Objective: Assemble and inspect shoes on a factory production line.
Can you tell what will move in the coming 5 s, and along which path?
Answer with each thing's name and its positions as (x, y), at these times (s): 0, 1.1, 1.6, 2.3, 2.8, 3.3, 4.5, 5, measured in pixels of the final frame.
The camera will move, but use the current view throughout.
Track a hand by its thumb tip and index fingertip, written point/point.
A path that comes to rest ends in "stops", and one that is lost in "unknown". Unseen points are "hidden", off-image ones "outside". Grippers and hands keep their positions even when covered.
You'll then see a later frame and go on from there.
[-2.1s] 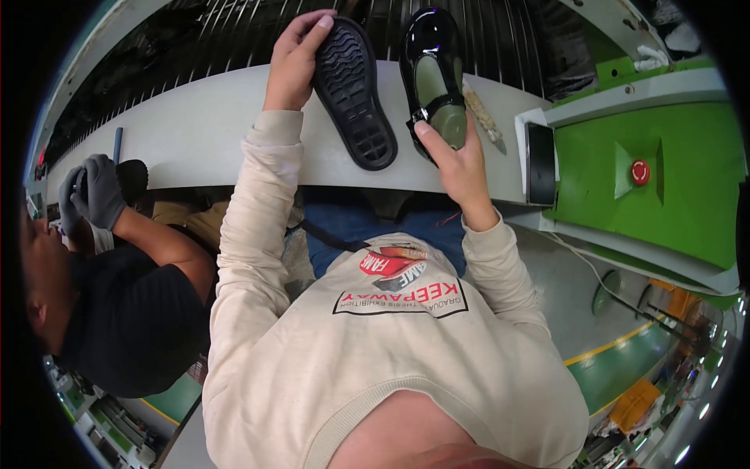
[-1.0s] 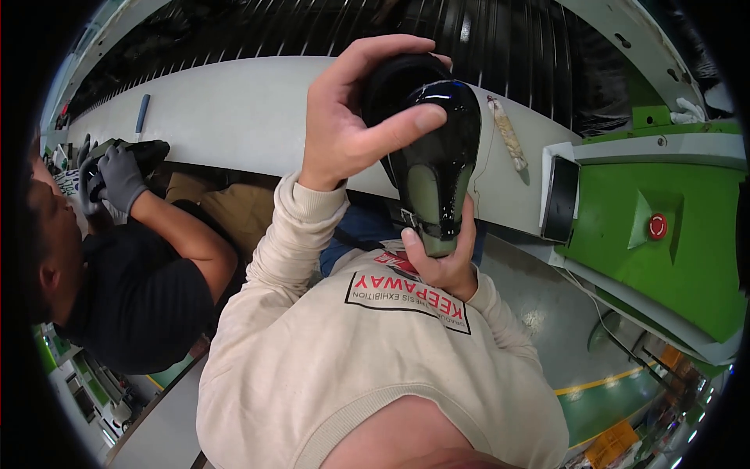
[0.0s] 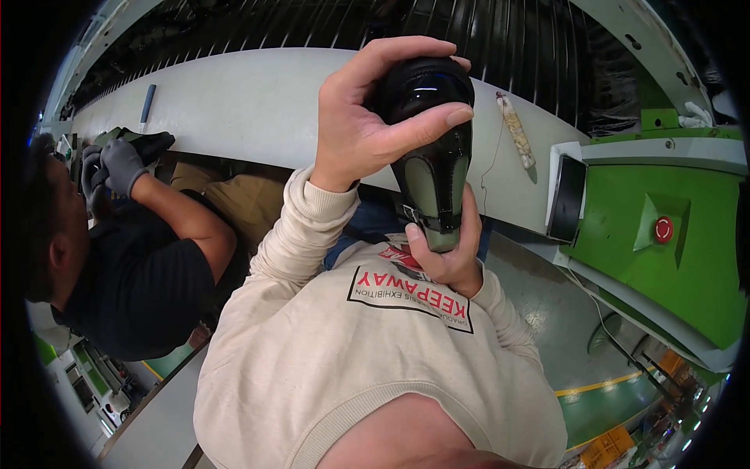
black rubber shoe sole: hidden (411, 110) (415, 128) (397, 131) (401, 139) (403, 113) (425, 84) (407, 107)
glossy black shoe upper on green last: hidden (444, 164) (454, 167) (439, 165) (447, 170) (454, 152) (487, 109) (467, 124)

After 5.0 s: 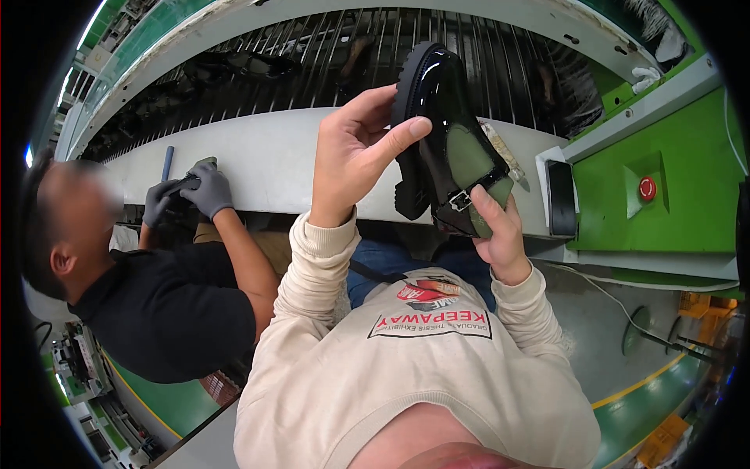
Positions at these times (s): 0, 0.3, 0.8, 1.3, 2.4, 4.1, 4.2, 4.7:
black rubber shoe sole: (408, 138) (409, 150) (421, 147) (445, 152) (433, 163) (429, 215) (428, 235) (330, 133)
glossy black shoe upper on green last: (457, 147) (460, 157) (455, 148) (479, 161) (471, 165) (524, 230) (514, 264) (516, 169)
left hand: (425, 125)/(410, 87) (412, 127)/(409, 102) (418, 126)/(417, 109) (423, 138)/(434, 123) (429, 155)/(422, 142) (435, 274)/(425, 173) (449, 297)/(445, 178) (322, 136)/(297, 72)
right hand: (476, 187)/(458, 159) (481, 189)/(461, 164) (461, 189)/(468, 152) (501, 174)/(461, 165) (485, 190)/(469, 168) (550, 296)/(558, 218) (555, 316)/(534, 234) (504, 225)/(542, 185)

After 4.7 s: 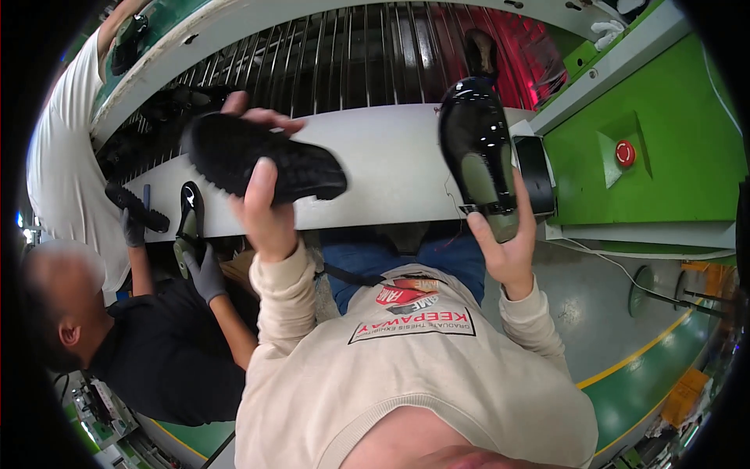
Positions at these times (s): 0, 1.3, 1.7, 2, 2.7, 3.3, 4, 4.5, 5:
black rubber shoe sole: (267, 161) (398, 176) (376, 151) (353, 146) (353, 146) (353, 146) (329, 171) (323, 179) (357, 152)
glossy black shoe upper on green last: (478, 155) hidden (438, 165) (445, 157) (428, 145) (422, 136) (435, 133) (428, 139) (440, 129)
left hand: (258, 166)/(233, 103) (362, 94)/(384, 89) (349, 92)/(352, 95) (355, 103)/(325, 90) (442, 106)/(438, 75) (432, 97)/(426, 76) (278, 95)/(297, 111) (265, 106)/(284, 122) (311, 100)/(312, 87)
right hand: (472, 215)/(508, 167) (424, 79)/(413, 90) (441, 142)/(465, 102) (451, 168)/(461, 134) (415, 191)/(460, 146) (413, 189)/(453, 142) (430, 178)/(466, 137) (420, 180)/(461, 137) (426, 176)/(463, 136)

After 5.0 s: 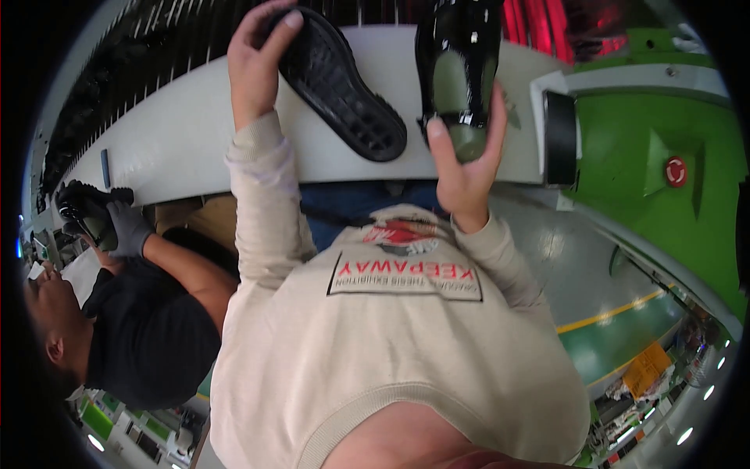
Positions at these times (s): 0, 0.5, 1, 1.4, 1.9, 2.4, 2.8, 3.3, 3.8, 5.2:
black rubber shoe sole: (336, 88) (359, 84) (328, 92) (328, 88) (326, 91) (356, 77) (312, 72) (314, 88) (313, 91) (302, 95)
glossy black shoe upper on green last: (459, 70) (453, 111) (411, 145) (407, 151) (403, 148) (394, 152) (405, 141) (393, 152) (393, 155) (384, 153)
left hand: (272, 25)/(276, 7) (356, 20)/outside (420, 92)/outside (431, 93)/outside (425, 86)/outside (360, 80)/(384, 10) (382, 55)/outside (440, 95)/outside (442, 94)/outside (432, 94)/outside
right hand: (430, 126)/(484, 79) (427, 187)/(493, 115) (406, 209)/(456, 131) (402, 208)/(451, 129) (399, 209)/(446, 128) (399, 206)/(438, 141) (400, 210)/(445, 130) (399, 211)/(444, 128) (398, 213)/(442, 130) (392, 217)/(440, 128)

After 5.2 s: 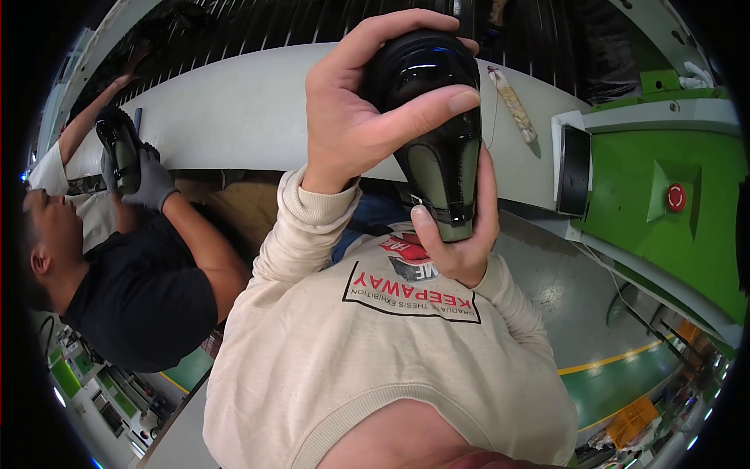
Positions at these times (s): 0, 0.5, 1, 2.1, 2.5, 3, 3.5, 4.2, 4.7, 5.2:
black rubber shoe sole: (382, 76) (393, 78) (440, 65) (458, 110) (453, 112) (425, 123) (431, 134) (421, 139) (421, 133) (426, 135)
glossy black shoe upper on green last: (435, 141) (443, 141) (477, 127) (504, 118) (502, 118) (477, 124) (476, 132) (468, 139) (426, 171) (429, 175)
left hand: (482, 97)/(449, 19) (480, 91)/(466, 24) (506, 89)/(494, 25) (460, 103)/(457, 73) (444, 74)/(449, 53) (419, 69)/(425, 59) (428, 70)/(426, 71) (411, 82)/(410, 77) (392, 176)/(395, 129) (398, 185)/(410, 126)
right hand: (422, 213)/(476, 141) (426, 213)/(481, 143) (457, 189)/(502, 129) (505, 156)/(507, 119) (510, 148)/(501, 114) (496, 152)/(468, 126) (494, 151)/(460, 136) (486, 165)/(454, 138) (457, 195)/(428, 154) (459, 197)/(422, 157)

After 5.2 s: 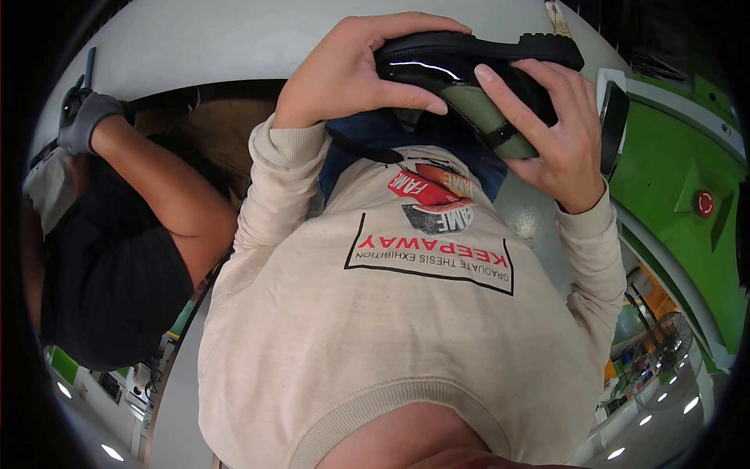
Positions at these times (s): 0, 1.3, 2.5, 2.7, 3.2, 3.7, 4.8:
black rubber shoe sole: (480, 49) (608, 55) (617, 73) (619, 93) (609, 89) (592, 88) (442, 79)
glossy black shoe upper on green last: (476, 96) (535, 13) (573, 61) (573, 86) (563, 83) (519, 65) (444, 32)
left hand: (434, 102)/(459, 34) (546, 77)/outside (554, 121)/(559, 11) (541, 140)/(554, 35) (542, 138)/(540, 33) (515, 122)/(489, 28) (416, 94)/outside

